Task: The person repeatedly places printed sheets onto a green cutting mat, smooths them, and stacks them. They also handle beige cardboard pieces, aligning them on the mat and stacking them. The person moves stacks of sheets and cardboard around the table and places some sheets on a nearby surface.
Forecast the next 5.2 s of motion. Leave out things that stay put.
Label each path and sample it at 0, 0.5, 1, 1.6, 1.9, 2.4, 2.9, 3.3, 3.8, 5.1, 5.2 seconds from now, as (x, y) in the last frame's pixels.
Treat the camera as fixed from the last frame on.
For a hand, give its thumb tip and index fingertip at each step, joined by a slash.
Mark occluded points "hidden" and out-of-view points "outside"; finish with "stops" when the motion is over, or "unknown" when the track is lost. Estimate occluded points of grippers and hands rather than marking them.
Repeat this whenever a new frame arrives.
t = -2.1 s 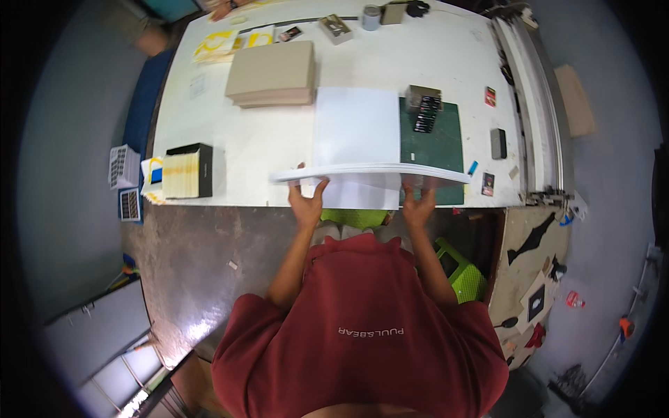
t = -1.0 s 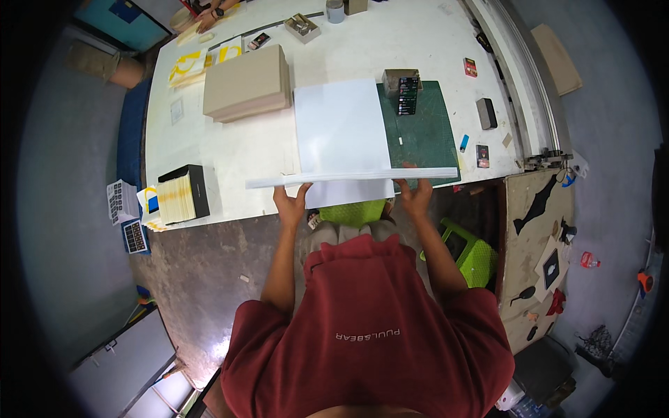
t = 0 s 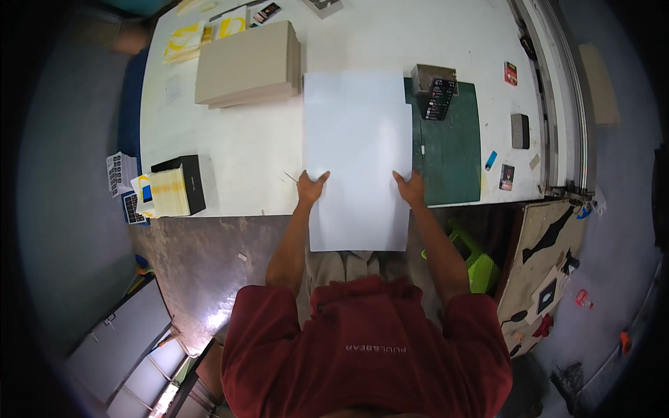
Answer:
stack of white sheets printed with black and yellow labels: (359, 176) (360, 165) (366, 160) (352, 167) (350, 162) (353, 155) (358, 133) (355, 109) (358, 104) (372, 103) (373, 110)
left hand: (327, 174)/(315, 171) (332, 161)/(318, 159) (341, 157)/(330, 159) (308, 199)/(313, 171) (312, 193)/(314, 168) (316, 178)/(319, 153) (314, 140)/(312, 139) (316, 111)/(312, 125) (322, 105)/(313, 122) (346, 107)/(306, 105) (341, 122)/(316, 113)
right hand: (392, 173)/(407, 172) (420, 211)/(414, 188) (413, 192)/(399, 180) (398, 199)/(382, 182) (394, 192)/(379, 179) (392, 184)/(386, 162) (393, 140)/(403, 137) (391, 108)/(404, 118) (395, 103)/(409, 117) (399, 108)/(430, 101) (407, 121)/(429, 113)

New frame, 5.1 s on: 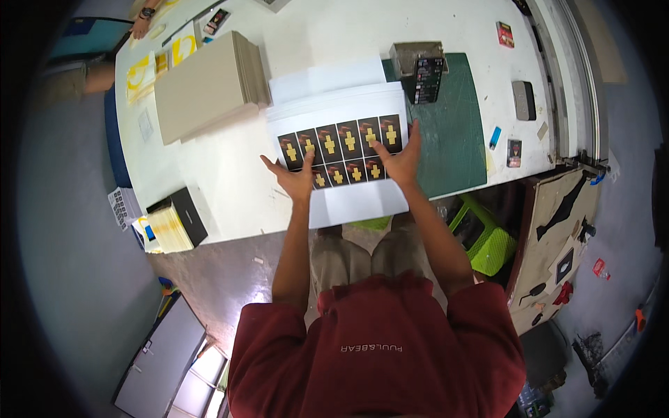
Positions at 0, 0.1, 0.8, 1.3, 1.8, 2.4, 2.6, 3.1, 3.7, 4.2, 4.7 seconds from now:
stack of white sheets printed with black and yellow labels: (340, 141) (343, 148) (347, 177) (345, 171) (339, 193) (339, 164) (342, 163) (333, 139) (334, 154) (327, 143) (316, 140)
left hand: (310, 152)/(266, 157) (308, 172)/(280, 162) (306, 204)/(301, 194) (305, 185)/(299, 174) (297, 209)/(294, 200) (307, 185)/(278, 183) (318, 180)/(305, 161) (318, 157)/(307, 140) (327, 174)/(311, 160) (307, 169)/(291, 153) (295, 158)/(278, 144)
right hand: (374, 143)/(415, 122) (386, 158)/(415, 136) (399, 190)/(399, 172) (391, 176)/(394, 163) (386, 201)/(387, 187) (375, 184)/(397, 181) (380, 182)/(403, 176) (349, 157)/(359, 135) (349, 177)/(359, 156) (349, 160)/(358, 135) (329, 157)/(341, 134)

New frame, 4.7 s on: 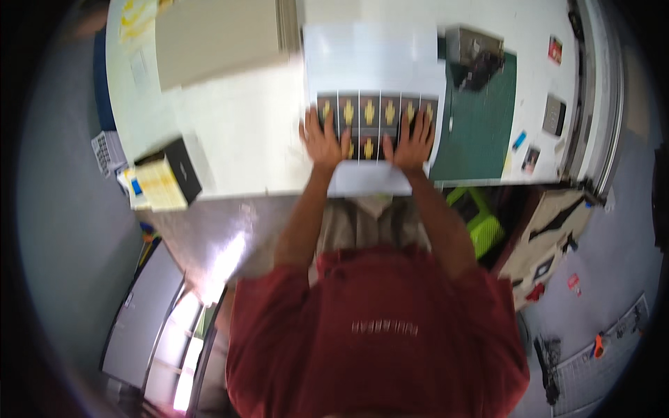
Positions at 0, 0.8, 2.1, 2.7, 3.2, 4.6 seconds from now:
stack of white sheets printed with black and yellow labels: (376, 115) (393, 128) (393, 135) (374, 186) (403, 242) (261, 289)
left hand: (347, 130)/(329, 110) (375, 154)/(362, 133) (358, 157)/(342, 133) (349, 188)/(309, 164) (341, 247)/(330, 235) (247, 287)/(252, 281)
right hand: (386, 137)/(406, 115) (382, 158)/(395, 135) (412, 160)/(426, 137) (411, 183)/(444, 164) (448, 235)/(463, 217) (296, 275)/(308, 256)

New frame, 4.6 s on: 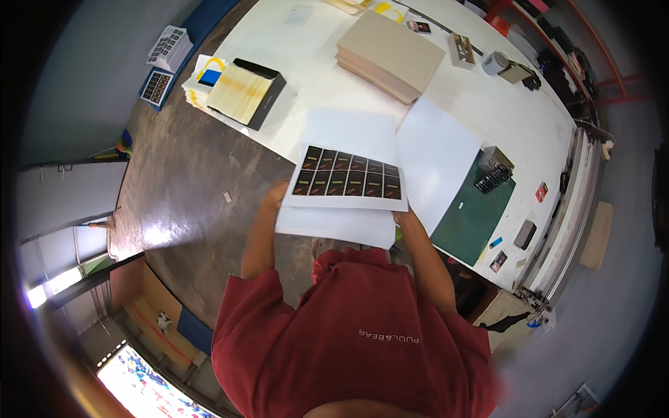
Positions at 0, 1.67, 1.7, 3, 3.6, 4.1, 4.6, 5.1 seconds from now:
stack of white sheets printed with black and yellow labels: (343, 178) (312, 133) (311, 131) (322, 133) stops
stack of white sheets printed with black and yellow labels: (437, 162) (437, 162) (437, 162) (419, 169) (418, 166) (415, 163) (418, 157) (419, 155)
left hand: (299, 182)/(306, 182) (278, 118)/(266, 121) (278, 116)/(266, 119) (420, 213)/(401, 198) (411, 203)/(397, 196) (406, 191)/(394, 186) (420, 195)/(408, 189) (419, 196)/(406, 190)
right hand: (379, 187)/(386, 186) (326, 153)/(328, 164) (325, 154)/(327, 165) (496, 369)/(492, 362) (449, 234)/(452, 237) (445, 222)/(449, 226) (458, 223)/(465, 226) (468, 223)/(466, 225)

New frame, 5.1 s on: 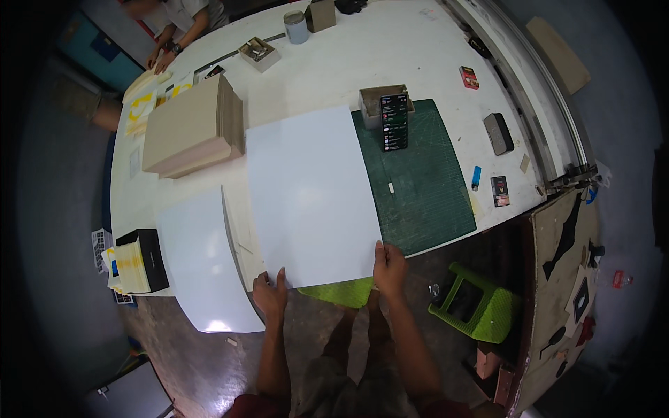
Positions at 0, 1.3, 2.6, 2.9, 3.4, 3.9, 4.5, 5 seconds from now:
stack of white sheets printed with black and yellow labels: (314, 195) (313, 242) (291, 249) (293, 248) (299, 245) (311, 195) (312, 183) (319, 173)
left hand: (282, 271)/(267, 276) (274, 307)/(280, 305) (249, 287)/(248, 264) (252, 278)/(257, 262) (258, 269)/(262, 258) (266, 223)/(264, 228) (278, 197)/(265, 176) (298, 182)/(279, 166)
right hand: (377, 247)/(384, 246) (382, 273)/(383, 258) (344, 260)/(334, 251) (345, 258)/(335, 249) (353, 251)/(341, 241) (347, 206)/(359, 200) (357, 190)/(381, 193) (345, 173)/(358, 149)

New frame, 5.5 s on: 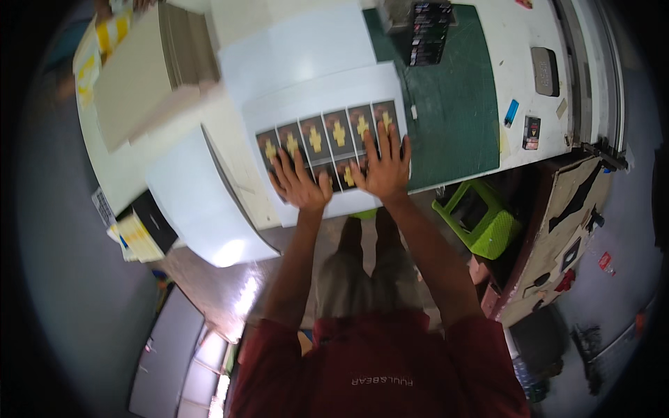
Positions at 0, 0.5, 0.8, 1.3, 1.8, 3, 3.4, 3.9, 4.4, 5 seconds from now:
stack of white sheets printed with black and yellow labels: (327, 138) (315, 138) (297, 120) (299, 129) (309, 142) (336, 119) (338, 134) (345, 131) (312, 159) (294, 200)
left hand: (325, 159)/(300, 140) (309, 165)/(280, 143) (271, 148)/(239, 132) (289, 153)/(263, 136) (281, 164)/(242, 145) (317, 167)/(286, 143) (299, 176)/(256, 151) (316, 165)/(279, 140) (295, 175)/(254, 157) (239, 228)/(245, 211)
right hand: (354, 162)/(369, 132) (342, 155)/(358, 127) (327, 143)/(341, 114) (330, 151)/(342, 120) (319, 159)/(337, 129) (361, 164)/(377, 130) (353, 177)/(376, 146) (383, 173)/(390, 137) (345, 182)/(362, 156) (381, 202)/(404, 183)

